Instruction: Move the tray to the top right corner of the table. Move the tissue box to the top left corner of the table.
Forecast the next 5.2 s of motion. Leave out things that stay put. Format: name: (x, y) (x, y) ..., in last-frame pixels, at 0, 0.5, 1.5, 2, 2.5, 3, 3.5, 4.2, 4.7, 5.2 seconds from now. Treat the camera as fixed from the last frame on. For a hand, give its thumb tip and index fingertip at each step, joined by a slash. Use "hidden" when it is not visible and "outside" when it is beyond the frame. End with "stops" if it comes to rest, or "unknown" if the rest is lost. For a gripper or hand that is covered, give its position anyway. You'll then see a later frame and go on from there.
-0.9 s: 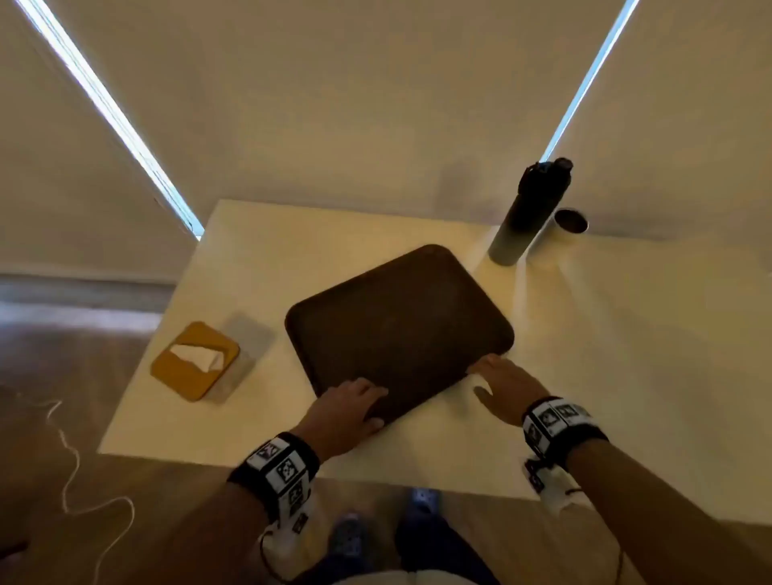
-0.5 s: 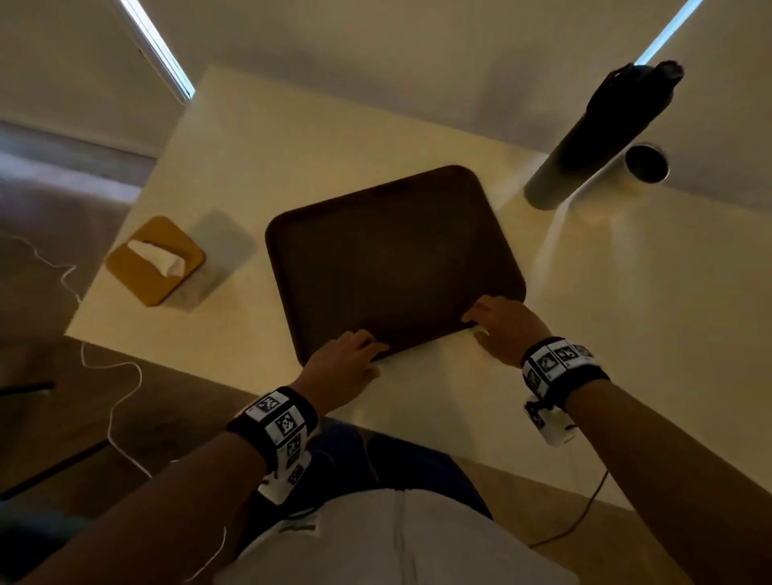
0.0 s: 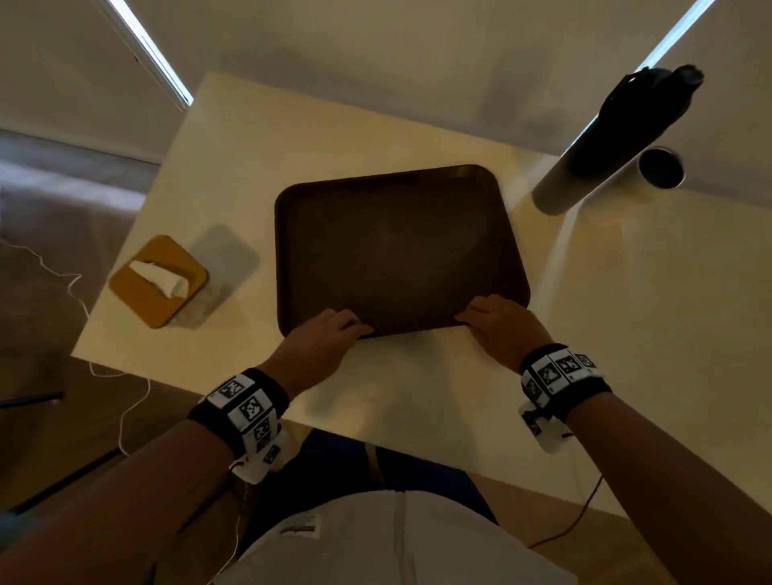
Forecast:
dark brown tray: (399, 251) (406, 209) (399, 205) (398, 203) (396, 203) (402, 204) stops
tissue box with orange lid: (159, 281) (159, 281) (159, 281) (159, 281) (159, 281) (159, 281) (158, 278) (173, 200) (219, 105) (223, 106)
left hand: (348, 346)/(369, 327) (328, 269)/(350, 261) (327, 267)/(344, 258) (325, 267)/(343, 259) (325, 268)/(343, 256) (178, 264)/(178, 233) (121, 310)/(120, 253) (136, 225)/(145, 177) (192, 129)/(193, 92) (193, 126)/(196, 94)
right hand: (477, 332)/(463, 320) (443, 297)/(436, 290) (430, 292)/(427, 284) (430, 292)/(426, 284) (427, 291)/(425, 282) (283, 287)/(283, 255) (160, 323)/(201, 248) (171, 242)/(211, 175) (217, 138)/(253, 87) (206, 136)/(261, 86)

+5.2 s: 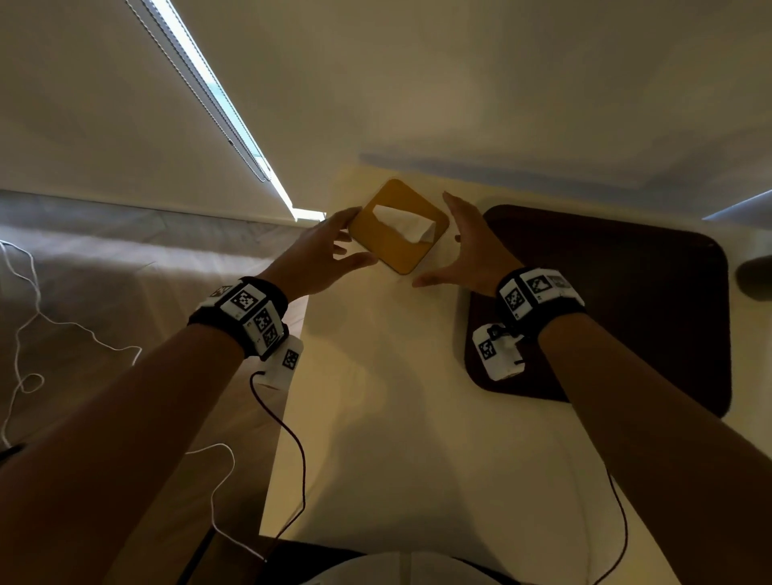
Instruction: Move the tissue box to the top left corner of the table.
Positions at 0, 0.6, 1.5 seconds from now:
left hand: (375, 259)/(360, 210) (366, 219)/(364, 199) (364, 228)/(364, 207)
right hand: (410, 281)/(444, 197) (389, 261)/(431, 221) (409, 257)/(435, 205)

